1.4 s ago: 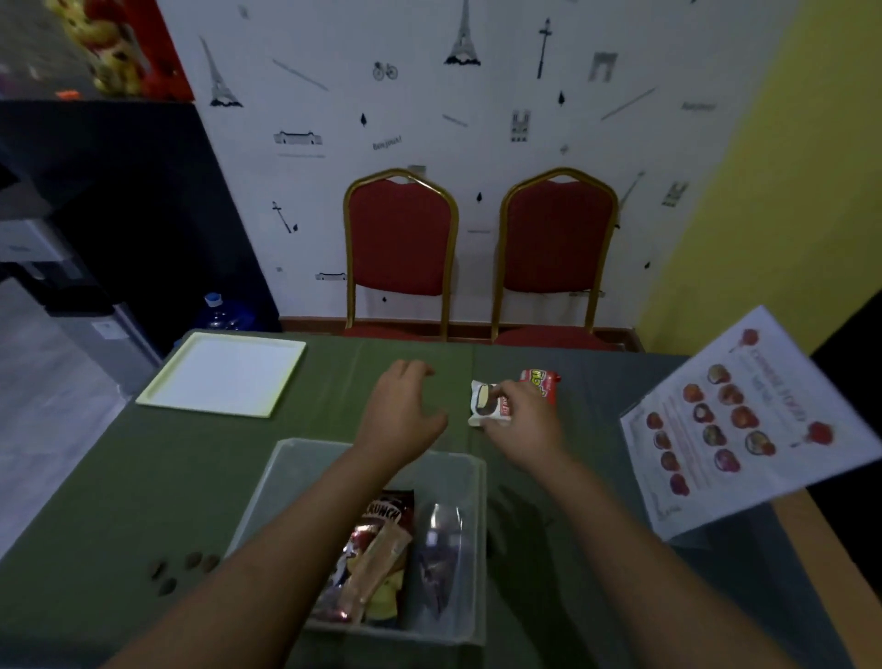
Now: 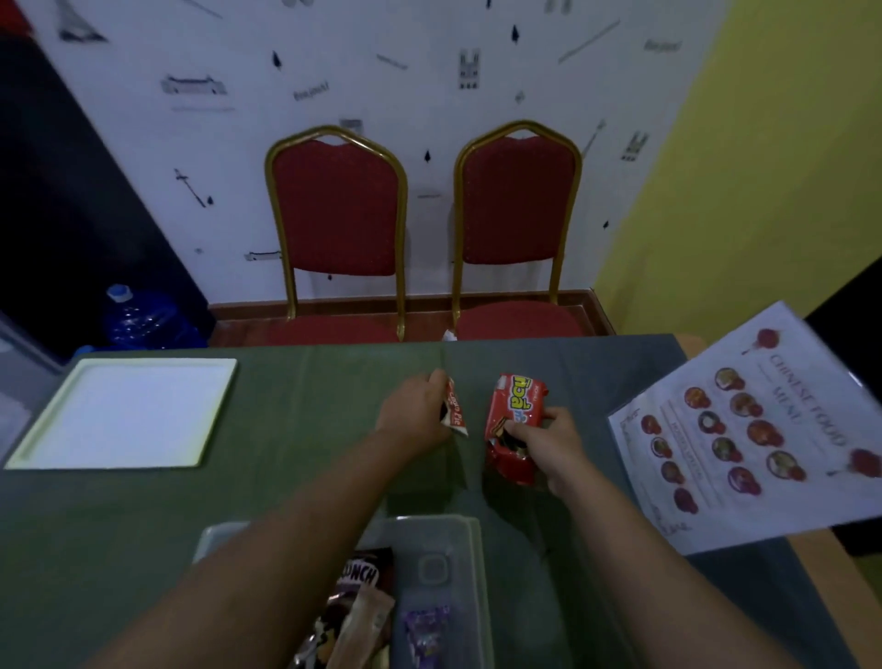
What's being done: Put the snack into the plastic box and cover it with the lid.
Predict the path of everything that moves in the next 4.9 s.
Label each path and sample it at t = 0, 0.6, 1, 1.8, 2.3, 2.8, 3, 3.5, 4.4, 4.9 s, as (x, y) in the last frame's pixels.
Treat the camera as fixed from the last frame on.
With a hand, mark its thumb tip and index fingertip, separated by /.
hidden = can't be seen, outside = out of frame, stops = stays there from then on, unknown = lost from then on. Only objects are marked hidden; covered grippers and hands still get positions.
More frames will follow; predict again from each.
small white and red snack packet: (452, 408) (342, 522) (295, 611) (282, 623) stops
red cookie pack: (514, 425) (411, 519) (385, 581) (412, 641) (405, 595) stops
white lid with yellow rim: (124, 412) (124, 412) (124, 412) (124, 412) (124, 412) (123, 415) (142, 413) (160, 413) (164, 383) (262, 482)
left hand: (451, 427)/(443, 391) (332, 571)/(327, 515) (284, 643)/(279, 614) (236, 608)/(233, 547) outside outside (16, 442)/outside (62, 432)/(43, 416) (21, 417)/(18, 403) (85, 596)/(78, 550)
right hand: (503, 425)/(530, 411) (393, 598)/(429, 541) (381, 663)/(405, 591) (312, 643)/(323, 583) (134, 548)/(159, 495) (135, 456)/(160, 431) (155, 444)/(181, 422) (168, 436)/(186, 421) (189, 412)/(196, 404) (331, 568)/(336, 549)

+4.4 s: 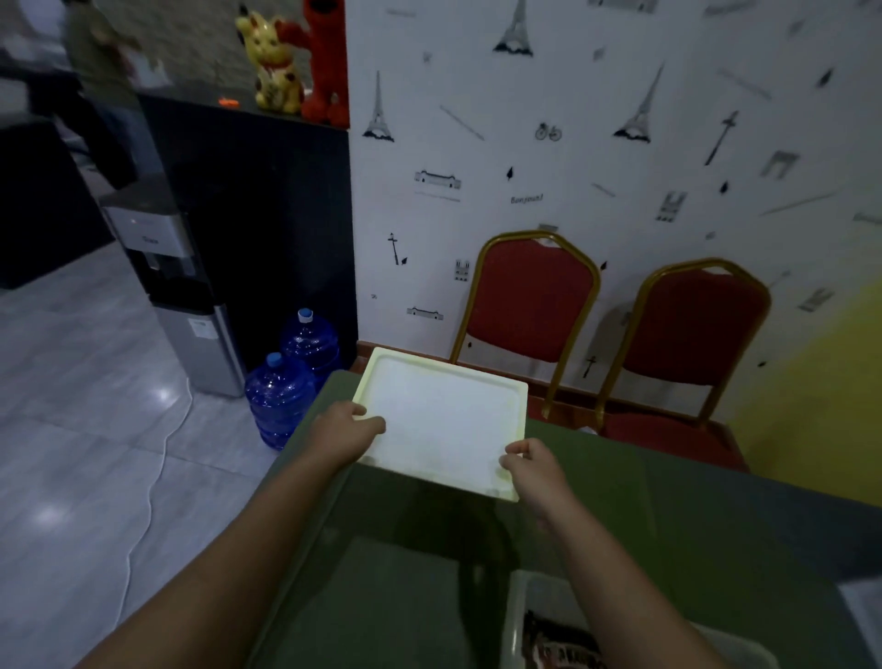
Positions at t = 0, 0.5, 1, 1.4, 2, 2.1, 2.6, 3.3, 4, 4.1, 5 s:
white lid with yellow rim: (444, 421) (631, 607) outside outside outside outside outside (440, 449) (398, 398) stops
clear plastic box: (606, 632) (606, 632) (606, 632) (606, 632) outside outside outside (426, 510) (390, 459) (388, 460) (374, 459)
left hand: (382, 423)/(364, 409) (517, 604)/(480, 558) outside outside outside outside outside (322, 434)/(328, 414) (309, 395)/(316, 382) (308, 396)/(315, 383) (492, 473)/(478, 416)
right hand: (510, 459)/(509, 453) (750, 662)/(736, 644) outside outside outside outside outside (535, 497)/(542, 471) (473, 447)/(482, 432) (473, 447)/(482, 432) (593, 548)/(614, 512)

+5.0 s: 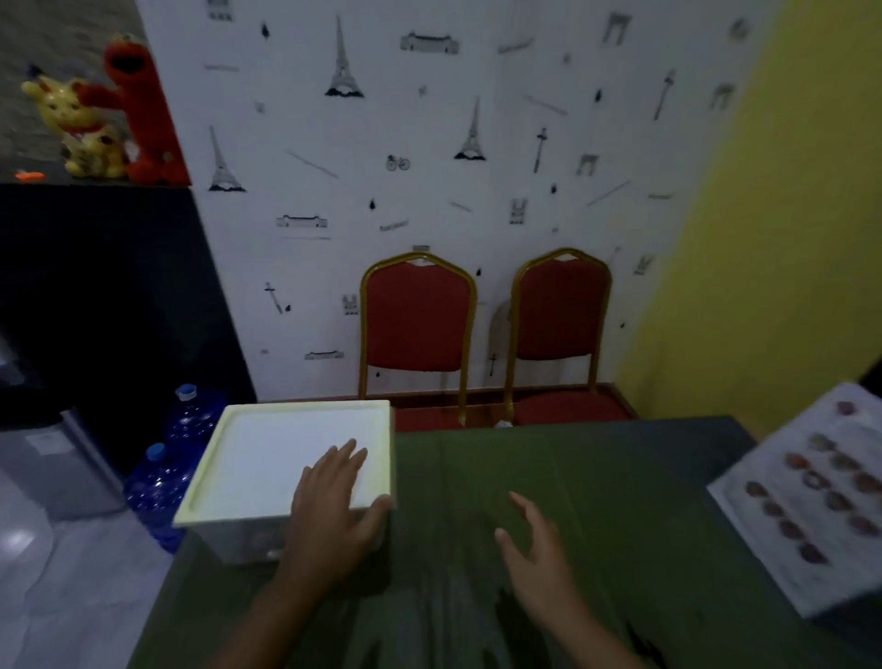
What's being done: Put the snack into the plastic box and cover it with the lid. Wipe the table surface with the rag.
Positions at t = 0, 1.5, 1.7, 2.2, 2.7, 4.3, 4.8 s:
yellow rag with black trim: hidden outside outside outside outside outside (399, 658)
left hand: (400, 498)/(378, 446) outside outside outside outside outside outside/(338, 639)
right hand: (510, 534)/(520, 494) outside outside outside outside outside (429, 661)/(414, 604)

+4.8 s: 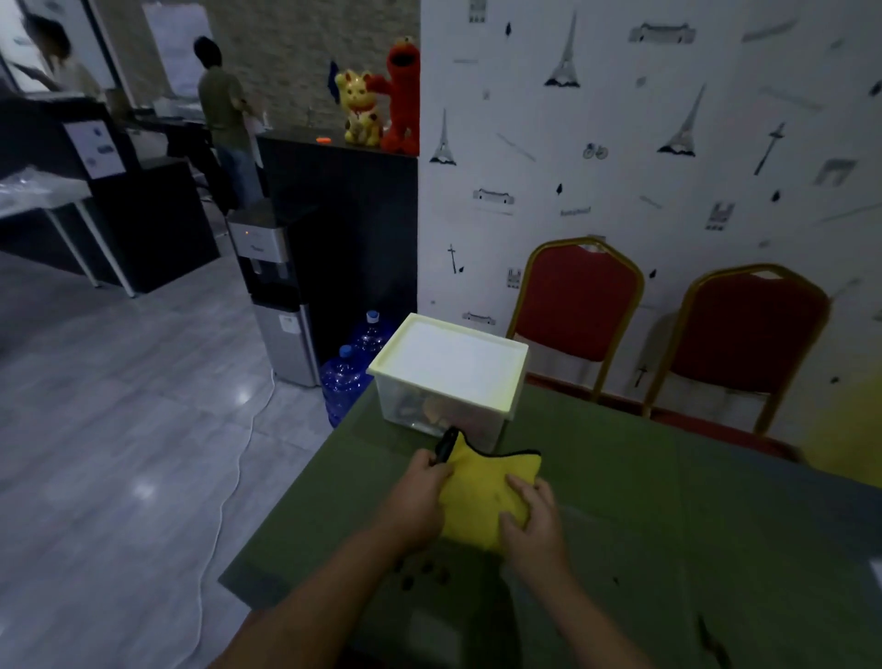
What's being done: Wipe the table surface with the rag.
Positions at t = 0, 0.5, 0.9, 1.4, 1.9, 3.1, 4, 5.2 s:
yellow rag with black trim: (487, 494) (464, 521) (453, 510) (456, 522) (456, 522) (456, 522) (456, 522) (451, 510)
left hand: (441, 499)/(449, 470) (428, 516)/(436, 497) (369, 510)/(369, 481) outside outside outside outside outside
right hand: (506, 512)/(506, 475) (492, 548)/(488, 511) (458, 527)/(453, 501) outside/(223, 665) outside outside outside (459, 541)/(460, 523)

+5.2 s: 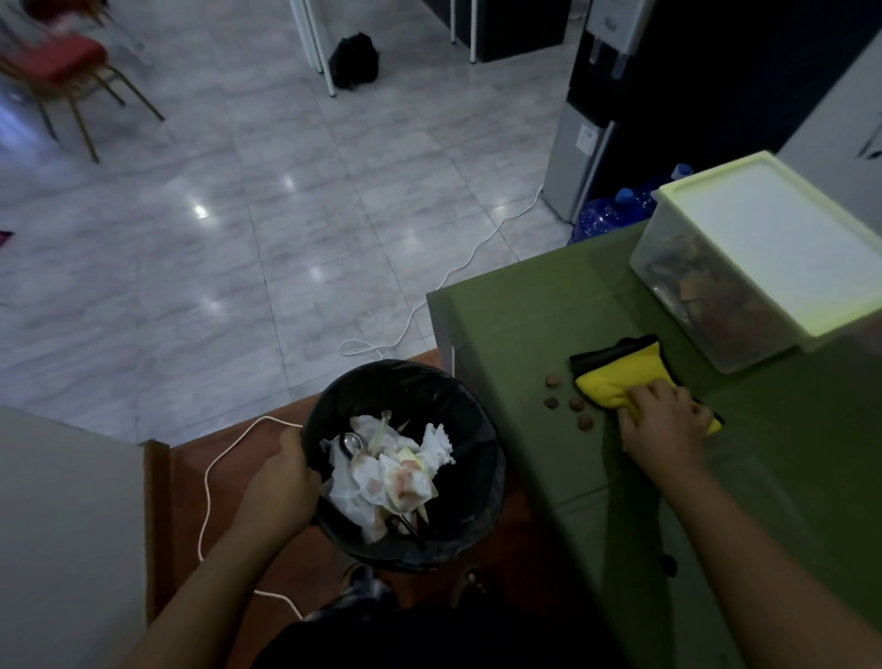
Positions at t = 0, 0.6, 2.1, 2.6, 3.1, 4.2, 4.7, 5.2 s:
yellow rag with black trim: (638, 383) (600, 431) (530, 394) (513, 446) (584, 417) (595, 433) stops
black trash bin with tissues: (404, 465) (426, 469) (438, 464) (432, 464) (439, 464) (374, 439) (378, 422) (400, 432)
brown crumbs: (568, 401) (544, 386) hidden hidden hidden hidden hidden hidden
left hand: (308, 473)/(308, 442) (333, 470)/(331, 444) (357, 459)/(352, 437) (355, 458)/(353, 434) (357, 457)/(353, 433) (273, 443)/(271, 411) (295, 414)/(294, 401) (338, 426)/(341, 425)
right hand: (623, 414)/(637, 402) (587, 428)/(588, 405) (529, 390)/(540, 373) (547, 410)/(509, 418) (556, 415)/(575, 379) (471, 435)/(477, 407) (437, 420)/(445, 404) (436, 431)/(444, 421)

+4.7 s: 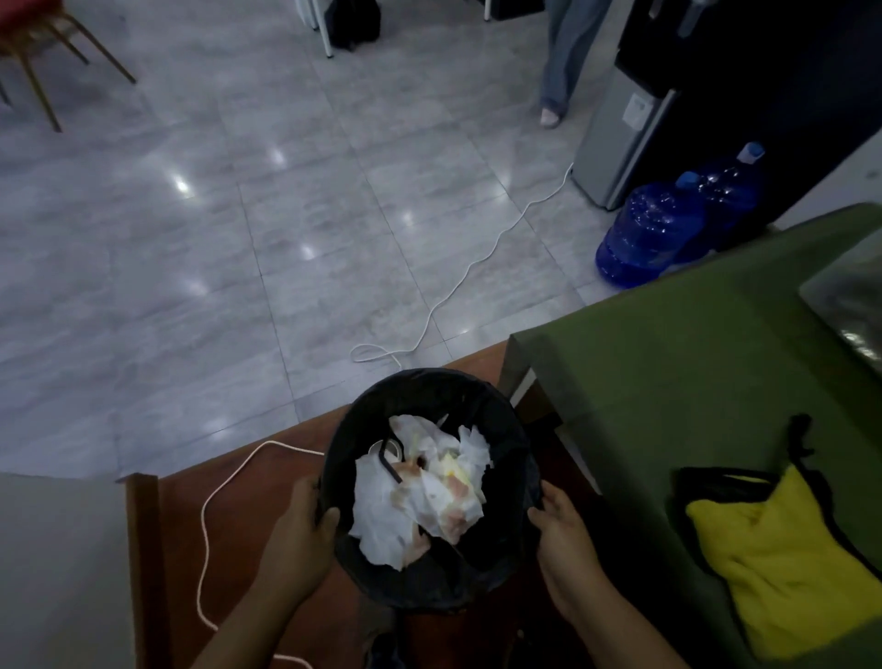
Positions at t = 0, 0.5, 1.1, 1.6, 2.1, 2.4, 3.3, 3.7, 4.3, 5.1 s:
yellow rag with black trim: (779, 559) (779, 559) (779, 559) (779, 559) (779, 559) (779, 559) (706, 505) (709, 508) (727, 511) outside
black trash bin with tissues: (430, 488) (440, 473) (437, 482) (440, 482) (445, 479) (445, 479) (445, 479) (445, 479) (445, 479) hidden
left hand: (335, 512)/(332, 493) (370, 480)/(373, 477) (375, 495)/(374, 478) (385, 494)/(384, 479) (396, 477)/(392, 452) (414, 424)/(417, 385) (784, 618)/(755, 480) (724, 498)/(735, 417) (826, 511)/(819, 433) outside
right hand: (530, 512)/(533, 482) (497, 488)/(503, 472) (484, 496)/(488, 484) (483, 494)/(493, 485) (469, 468)/(479, 452) (484, 435)/(492, 406) (837, 606)/outside (711, 572)/(772, 482) (851, 570)/(855, 513) outside

